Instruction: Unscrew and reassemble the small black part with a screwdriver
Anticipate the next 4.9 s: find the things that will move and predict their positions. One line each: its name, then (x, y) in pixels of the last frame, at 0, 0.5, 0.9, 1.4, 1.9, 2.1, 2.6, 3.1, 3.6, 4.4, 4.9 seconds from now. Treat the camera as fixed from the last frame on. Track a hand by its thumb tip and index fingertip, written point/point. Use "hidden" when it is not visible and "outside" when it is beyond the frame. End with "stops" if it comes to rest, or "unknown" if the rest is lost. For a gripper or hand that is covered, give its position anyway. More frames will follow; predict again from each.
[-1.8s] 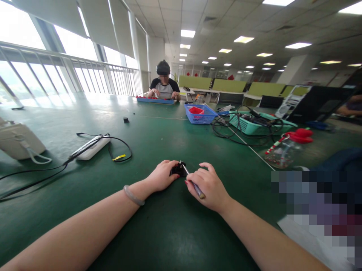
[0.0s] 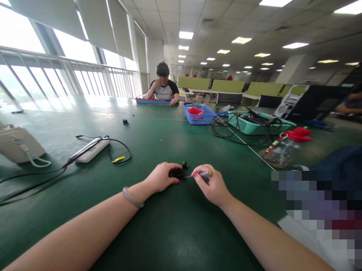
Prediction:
small silver screwdriver: (200, 175) (195, 184) (200, 175) (205, 166) (203, 165) (202, 166) (204, 165) (205, 165) (205, 165) (202, 167) (198, 168)
left hand: (179, 181)/(182, 168) (182, 185)/(184, 172) (183, 185)/(184, 174) (181, 172)/(184, 163) (174, 168)/(176, 169) (172, 169)/(174, 170) (177, 169)/(174, 173) (183, 177)/(182, 175) (181, 176)/(181, 176) (184, 177)/(182, 166) (175, 170)/(179, 160)
right hand: (195, 174)/(194, 178) (190, 183)/(188, 186) (194, 173)/(193, 178) (209, 159)/(204, 164) (211, 156)/(204, 163) (210, 156)/(202, 163) (213, 154)/(206, 162) (214, 154)/(207, 162) (214, 154)/(206, 161) (199, 166)/(196, 169) (197, 169)/(193, 170)

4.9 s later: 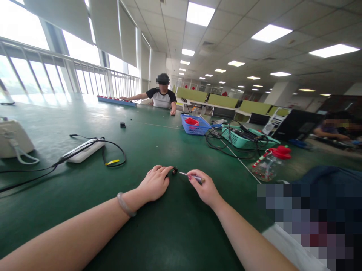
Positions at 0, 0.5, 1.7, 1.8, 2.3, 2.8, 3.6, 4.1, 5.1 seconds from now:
small silver screwdriver: (191, 176) (190, 178) (185, 178) (185, 178) (187, 178) (187, 178) (191, 173) (189, 176) (192, 168)
small black insert: (175, 171) (174, 168) (168, 171) (168, 171) (170, 173) (168, 171) (172, 177) (172, 180) hidden
left hand: (168, 177)/(173, 167) (167, 176)/(173, 166) (166, 177)/(170, 161) (166, 177)/(170, 161) (167, 178)/(174, 161) (168, 177)/(171, 162) (171, 182)/(175, 166) (174, 187)/(176, 177) (175, 188)/(175, 182)
right hand: (190, 177)/(187, 177) (187, 180)/(184, 177) (185, 183)/(180, 177) (185, 183)/(180, 177) (187, 179)/(182, 175) (187, 179)/(182, 174) (191, 176)/(187, 171) (189, 179)/(184, 174) (199, 170)/(196, 167)

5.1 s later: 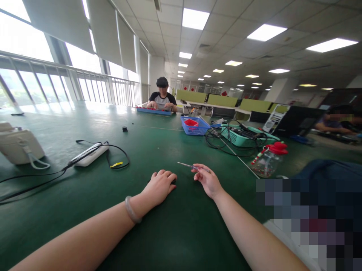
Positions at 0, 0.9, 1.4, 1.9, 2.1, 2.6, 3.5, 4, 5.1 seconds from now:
small silver screwdriver: (191, 166) (200, 175) stops
black plastic housing: hidden (103, 183) (93, 177) (79, 174) (78, 177) (76, 182) (81, 182) stops
left hand: (175, 186)/(176, 180) (107, 187)/(112, 181) (98, 179)/(101, 171) (85, 178)/(87, 167) (83, 178)/(87, 167) (83, 177)/(87, 172) (84, 181)/(92, 173) (83, 178)/(88, 170) (90, 181)/(93, 173)
right hand: (198, 169)/(195, 166) (203, 160)/(204, 169) (207, 159)/(205, 169) (205, 159)/(204, 168) (205, 159)/(203, 168) stops

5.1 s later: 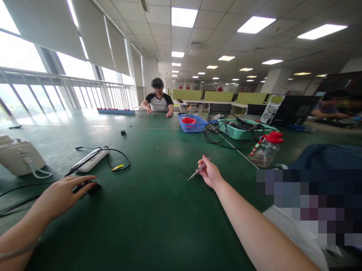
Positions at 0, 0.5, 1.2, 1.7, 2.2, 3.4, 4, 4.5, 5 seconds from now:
small silver screwdriver: (199, 170) (198, 170) (198, 171) (198, 170) (197, 170) (196, 163) (187, 185) (180, 192) (179, 192)
black plastic housing: (83, 186) (82, 186) (81, 187) (81, 188) (95, 181) (157, 184) (173, 177) stops
left hand: (93, 184)/(95, 177) (92, 186)/(94, 178) (98, 187)/(98, 178) (88, 187)/(87, 180) (93, 190)/(99, 174) (158, 188)/(163, 179) (174, 180)/(176, 171) (173, 180)/(175, 172) (173, 180)/(173, 173)
right hand: (203, 155)/(201, 164) (203, 155)/(201, 164) (203, 155)/(200, 164) (202, 155)/(200, 164) (203, 155)/(200, 164) (202, 156)/(195, 160) (179, 185)/(181, 189) (171, 192)/(175, 193) (171, 192)/(177, 194)

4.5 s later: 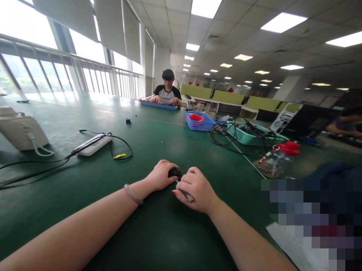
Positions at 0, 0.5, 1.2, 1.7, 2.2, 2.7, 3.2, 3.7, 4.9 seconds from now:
small silver screwdriver: (184, 192) (183, 192) (177, 199) (177, 198) (181, 196) (180, 195) (181, 194) (188, 190) (188, 188)
right hand: (175, 191)/(178, 192) (175, 191)/(180, 194) (168, 195)/(175, 199) (168, 195)/(175, 198) (171, 192)/(178, 196) (170, 192)/(177, 197) (172, 190)/(177, 194) (177, 188)/(183, 193) (179, 187)/(186, 192)

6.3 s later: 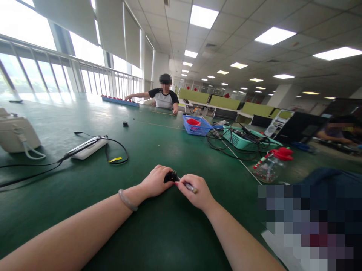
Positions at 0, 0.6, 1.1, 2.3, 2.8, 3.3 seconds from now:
small silver screwdriver: (187, 184) (195, 170) (192, 173) (194, 177) (197, 171) (194, 177)
right hand: (178, 183)/(181, 189) (192, 166)/(191, 170) (188, 171)/(188, 176) (190, 172)/(189, 179) (194, 168)/(192, 173) (187, 176)/(187, 181)

